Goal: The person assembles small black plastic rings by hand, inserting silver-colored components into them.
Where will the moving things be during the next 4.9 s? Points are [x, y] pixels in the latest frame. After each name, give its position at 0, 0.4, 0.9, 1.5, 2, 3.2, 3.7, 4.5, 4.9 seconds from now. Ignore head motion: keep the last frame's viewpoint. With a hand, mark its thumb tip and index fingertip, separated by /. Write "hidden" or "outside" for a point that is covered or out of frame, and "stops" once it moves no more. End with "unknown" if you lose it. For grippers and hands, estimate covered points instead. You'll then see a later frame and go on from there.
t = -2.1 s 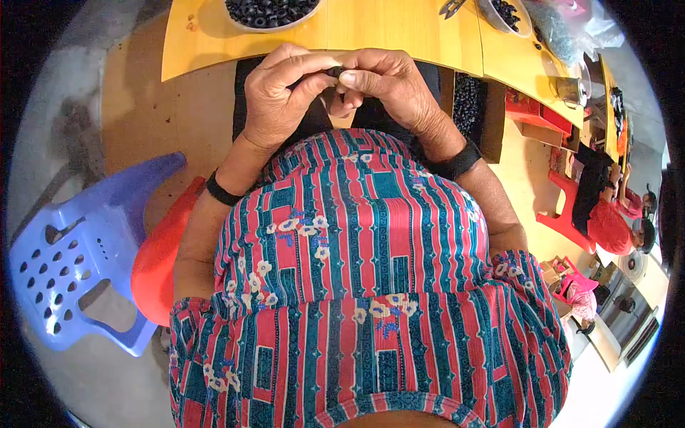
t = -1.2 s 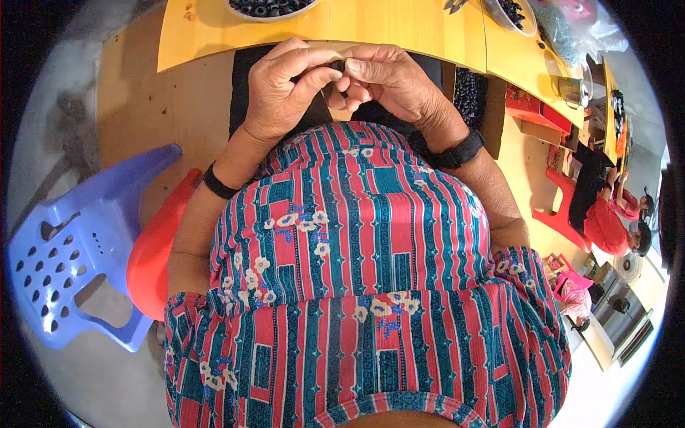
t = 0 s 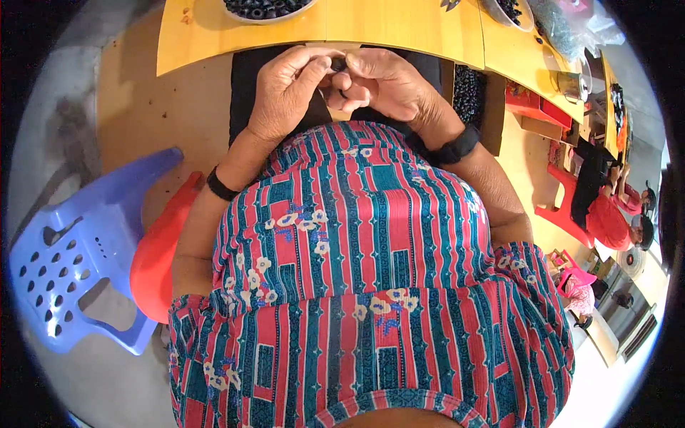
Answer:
small black plastic ring: hidden hidden hidden hidden hidden [338, 13] [329, 50] [311, 77] [315, 78]
left hand: [325, 60]/[333, 56] [338, 74]/[345, 60] [332, 67]/[338, 55] [295, 91]/[301, 80] [301, 86]/[307, 72] [304, 64]/[313, 52] [319, 52]/[336, 52] [308, 75]/[317, 75] [311, 78]/[321, 78]
right hand: [353, 54]/[331, 65] [336, 77]/[328, 70] [333, 70]/[324, 65] outside outside [339, 25]/[334, 10] [335, 55]/[327, 48] [388, 7]/outside [396, 9]/outside

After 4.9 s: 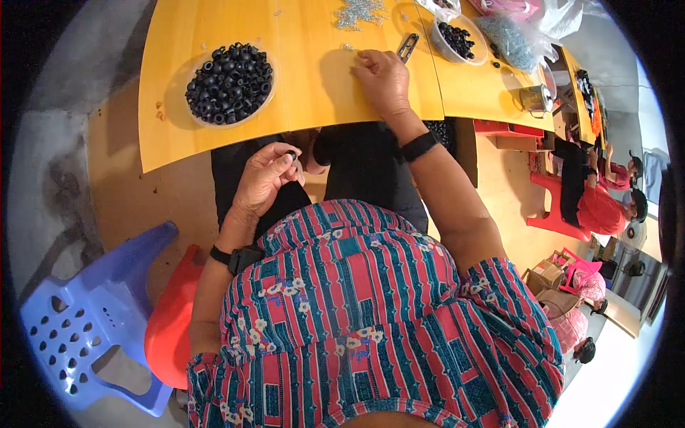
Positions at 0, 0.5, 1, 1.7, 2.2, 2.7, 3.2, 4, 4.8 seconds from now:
small black plastic ring: [291, 155] [292, 141] [300, 137] [304, 136] [307, 148] [295, 146] stops
left hand: [288, 157]/[297, 154] [288, 145]/[297, 138] [296, 144]/[301, 128] [302, 144]/[303, 131] [305, 155]/[307, 143] [295, 154]/[297, 144] stops
right hand: [357, 69]/[361, 58] [352, 64]/[351, 59] [318, 124]/[313, 118] [314, 143]/[307, 127] [310, 144]/[308, 135] [307, 67]/[306, 56] [305, 61]/[302, 52] [300, 57]/[307, 49] [308, 56]/[309, 51]

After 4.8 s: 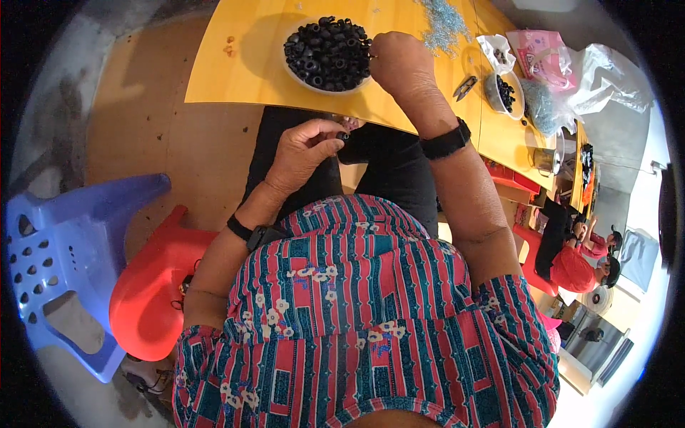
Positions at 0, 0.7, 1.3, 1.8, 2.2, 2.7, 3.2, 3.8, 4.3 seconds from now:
small black plastic ring: [342, 136] [343, 135] [345, 135] [343, 129] [368, 134] [366, 136] stops
small black plastic insert: hidden hidden [376, 51] [390, 97] [386, 137] [384, 137] [379, 140] stops
left hand: [339, 145]/[343, 134] [343, 144]/[346, 133] [344, 143]/[347, 132] [340, 135]/[344, 125] [364, 142]/[368, 132] stops
right hand: [378, 59]/[379, 54] [379, 57]/[380, 48] [383, 54]/[388, 51] [397, 98]/[394, 91] [390, 142]/[386, 132] [388, 142]/[384, 132] [383, 144]/[378, 135] [384, 147]/[383, 135] [381, 150]/[380, 131]

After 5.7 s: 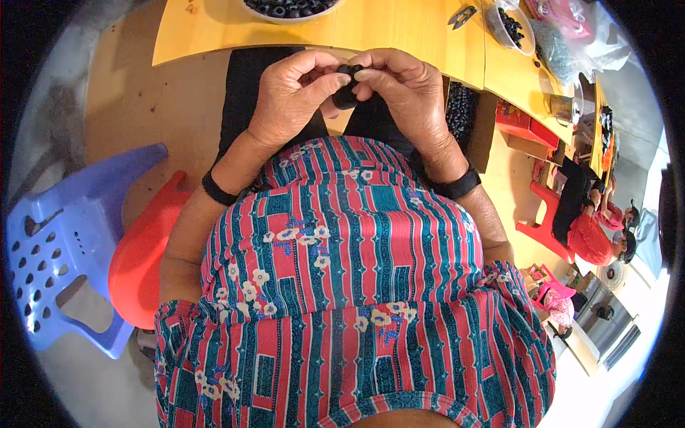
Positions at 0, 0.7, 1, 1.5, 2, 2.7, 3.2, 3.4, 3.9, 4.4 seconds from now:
left hand: [342, 79]/[342, 74] [343, 79]/[346, 72] [342, 78]/[345, 71] [346, 77]/[349, 64] [347, 83]/[349, 66] [351, 81]/[354, 65] [343, 74]/[347, 63] [343, 77]/[344, 64] [337, 72]/[340, 69] [329, 65]/[337, 67]
right hand: [363, 72]/[357, 66] [364, 71]/[366, 67] [364, 72]/[365, 69] [365, 69]/[359, 70] [369, 74]/[346, 50] [378, 70]/[352, 47] [365, 70]/[361, 58] [363, 69]/[359, 60] [361, 70]/[358, 64] [361, 68]/[356, 65]

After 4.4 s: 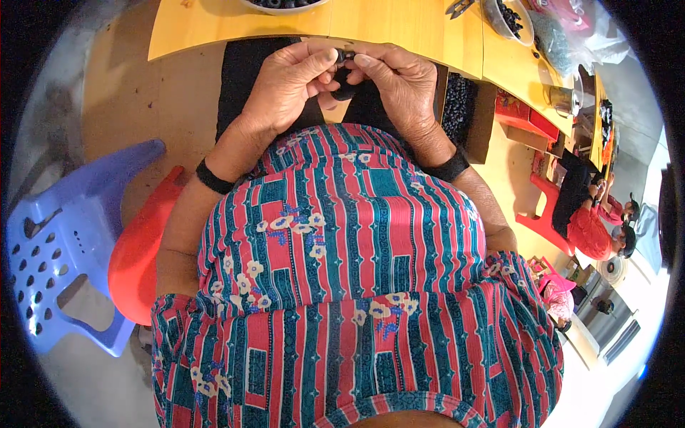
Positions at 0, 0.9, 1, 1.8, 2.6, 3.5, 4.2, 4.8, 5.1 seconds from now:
left hand: [325, 55]/[334, 57] [328, 55]/[336, 51] [329, 55]/[337, 52] [338, 60]/[347, 51] [335, 66]/[339, 58] [336, 67]/[341, 54] [339, 70]/[340, 58] stops
right hand: [358, 58]/[353, 55] [364, 45]/[343, 62] [365, 46]/[340, 64] [366, 50]/[328, 57] [363, 50]/[341, 75] [367, 48]/[341, 60] [350, 58]/[337, 77] [355, 59]/[343, 80] [370, 51]/[347, 64]

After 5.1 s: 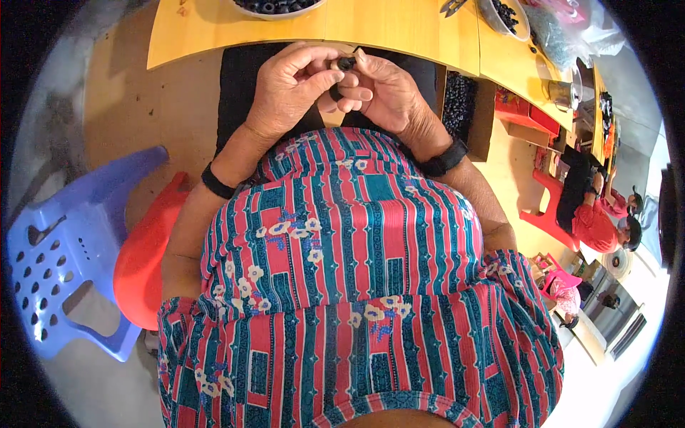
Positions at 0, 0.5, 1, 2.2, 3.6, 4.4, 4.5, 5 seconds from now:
small black plastic ring: [345, 64] [342, 71] [340, 72] [338, 74] [332, 75] [343, 64] stops
right hand: [365, 53]/[343, 67] [363, 58]/[344, 75] [357, 57]/[344, 87] [351, 61]/[338, 83] [339, 81]/[330, 77] [361, 57]/[340, 69] [365, 55]/[341, 69] [364, 56]/[347, 73]

